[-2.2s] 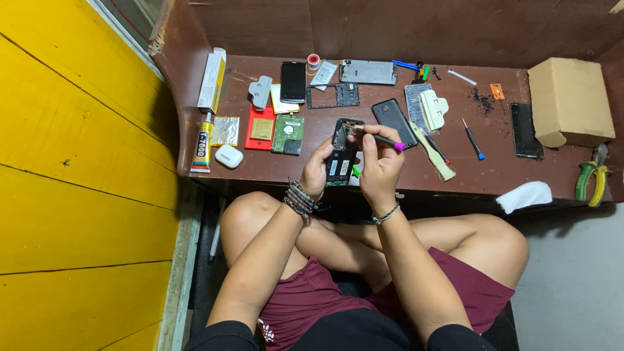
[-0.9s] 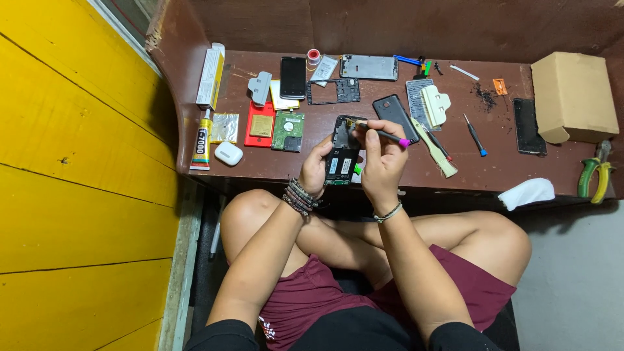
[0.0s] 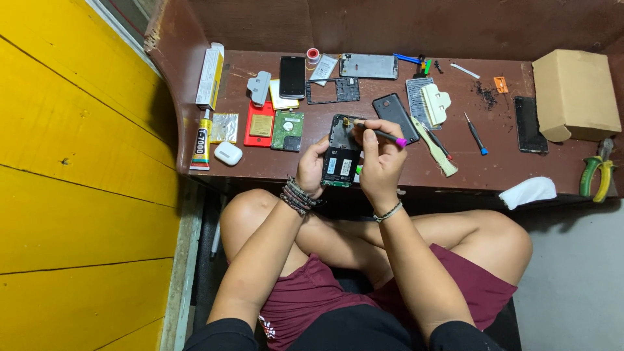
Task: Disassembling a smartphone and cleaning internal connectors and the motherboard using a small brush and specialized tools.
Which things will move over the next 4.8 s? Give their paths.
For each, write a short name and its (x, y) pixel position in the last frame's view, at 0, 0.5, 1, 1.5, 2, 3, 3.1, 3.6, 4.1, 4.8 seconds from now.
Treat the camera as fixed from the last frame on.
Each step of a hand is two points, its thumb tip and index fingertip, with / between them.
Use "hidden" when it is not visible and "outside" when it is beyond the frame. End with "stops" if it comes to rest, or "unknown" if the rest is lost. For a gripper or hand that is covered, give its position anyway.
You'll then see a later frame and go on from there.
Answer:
purple-capped screwdriver: (383, 134) (377, 137) (381, 136) (382, 139) (384, 137) (401, 138) (402, 139) (392, 141) (401, 135) (387, 134)
right hand: (369, 127)/(366, 124) (364, 131)/(361, 127) (371, 131)/(367, 126) (371, 132)/(367, 126) (372, 131)/(369, 126) (389, 132)/(387, 127) (391, 132)/(388, 127) (382, 135)/(380, 131) (391, 129)/(388, 125) (371, 133)/(373, 124)

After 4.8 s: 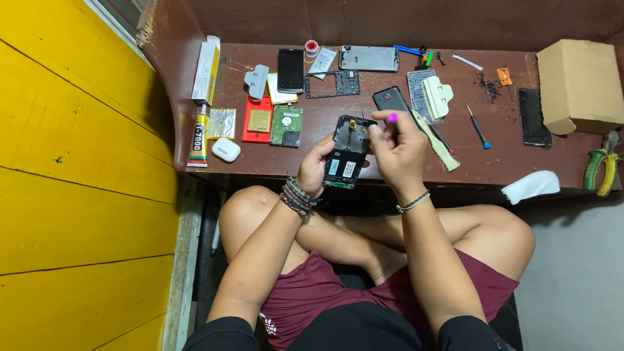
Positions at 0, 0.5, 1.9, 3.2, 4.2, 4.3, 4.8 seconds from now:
opened black smartphone: (348, 152) (348, 154) (349, 160) (370, 162) (345, 160) (345, 160) (349, 165)
purple-capped screwdriver: (387, 128) (399, 127) (400, 132) (406, 140) (398, 151) (396, 152) (395, 141)
left hand: (332, 141)/(350, 126) (334, 138)/(356, 126) (334, 140)/(355, 135) (386, 182)/(377, 134) (320, 150)/(345, 146) (322, 151)/(347, 145) (330, 150)/(360, 153)
right hand: (371, 127)/(373, 118) (380, 123)/(380, 119) (380, 134)/(375, 124) (391, 144)/(383, 132) (365, 142)/(371, 136) (363, 143)/(373, 138) (372, 138)/(380, 136)

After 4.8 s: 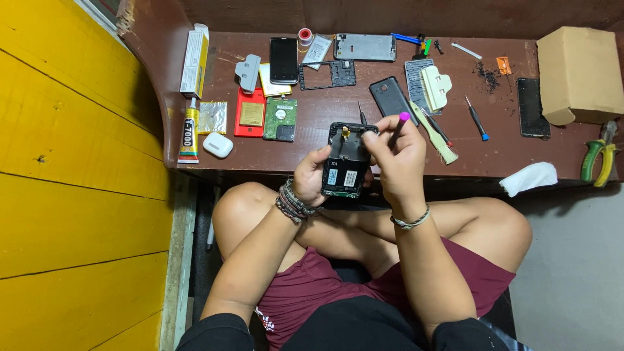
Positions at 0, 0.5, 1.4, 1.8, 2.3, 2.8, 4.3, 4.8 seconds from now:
purple-capped screwdriver: (395, 135) (395, 130) (388, 125) (378, 127) stops
left hand: (327, 144)/(358, 147) (335, 148)/(360, 150) (333, 138)/(356, 148) (328, 138)/(350, 141) (334, 139)/(356, 140) (336, 143)/(354, 139) stops
right hand: (371, 132)/(379, 130) (369, 135)/(369, 129) (368, 123)/(368, 130) (343, 134)/(358, 116) (350, 129)/(359, 127) (350, 130)/(358, 127) (353, 129)/(358, 132) (357, 128)/(361, 127)

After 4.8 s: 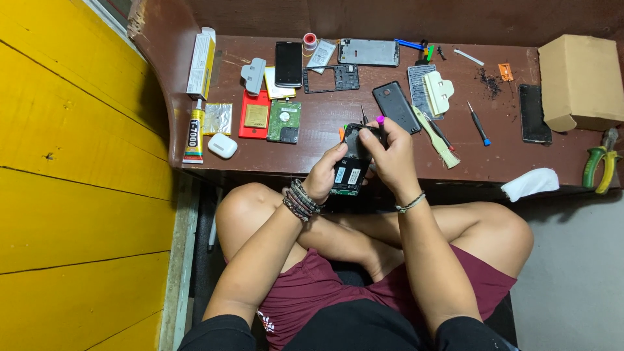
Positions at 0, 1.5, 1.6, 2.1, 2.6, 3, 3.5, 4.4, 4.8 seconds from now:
opened black smartphone: (353, 160) (352, 157) (351, 157) (322, 135) (323, 138) (335, 143) (319, 134) (310, 129) (307, 129)
purple-capped screwdriver: (382, 134) (381, 133) (378, 132) (394, 141) (389, 142) (386, 147) (367, 146) (347, 126) (347, 126)
left hand: (344, 147)/(364, 144) (339, 146)/(360, 140) (340, 146)/(359, 139) (294, 118)/(332, 116) (295, 123)/(332, 119) (313, 132)/(344, 124) (297, 127)/(322, 110) (290, 116)/(314, 112) (283, 114)/(308, 110)
right hand: (361, 132)/(365, 132) (359, 127)/(361, 133) (355, 128)/(358, 135) (392, 149)/(387, 140) (381, 151)/(386, 140) (384, 146)/(393, 146) (369, 152)/(372, 144) (354, 166)/(353, 157) (345, 161)/(343, 150)

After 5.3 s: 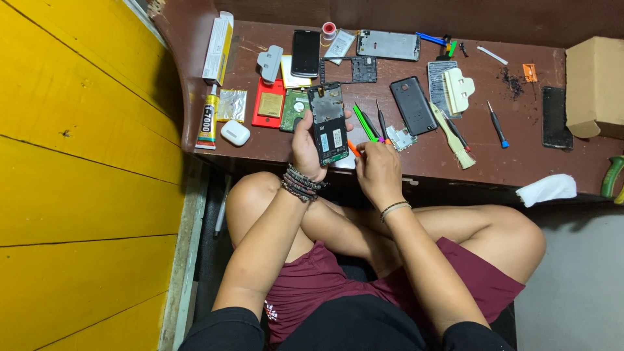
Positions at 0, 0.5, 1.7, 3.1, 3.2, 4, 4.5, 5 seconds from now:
left hand: (301, 110)/(327, 102) (313, 112)/(328, 100) (340, 120)/(337, 99) (333, 115)/(332, 100) (333, 118)/(332, 105) (330, 116)/(330, 108) (327, 114)/(328, 108) (323, 110)/(325, 102)
right hand: (354, 159)/(358, 157) (352, 155)/(354, 154) (351, 146)/(353, 145) (345, 148)/(346, 148) (350, 141)/(349, 140) (347, 144)/(346, 143) (343, 154)/(342, 155) (339, 153)/(340, 154)

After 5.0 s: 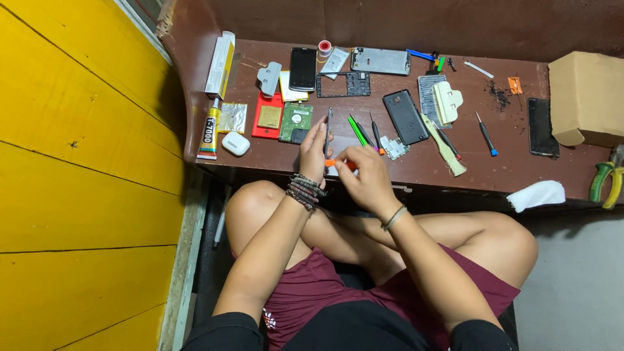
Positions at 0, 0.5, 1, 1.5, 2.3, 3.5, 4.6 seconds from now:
opened black smartphone: (327, 143) (336, 144) (338, 146) (338, 146) (338, 146) (339, 146) (329, 147)
orange plastic pry tool: (342, 164) (357, 129) (361, 127) (358, 134) (357, 135) (361, 130) (342, 168)
left hand: (321, 124)/(323, 117) (331, 129)/(332, 119) (334, 131)/(335, 121) (333, 132)/(335, 123) (333, 133)/(334, 124) (334, 133)/(337, 124) (324, 129)/(327, 122)
right hand: (337, 164)/(338, 165) (352, 129)/(354, 130) (356, 127)/(358, 127) (354, 136)/(355, 136) (353, 136)/(354, 136) (357, 130)/(359, 131) (338, 169)/(338, 169)

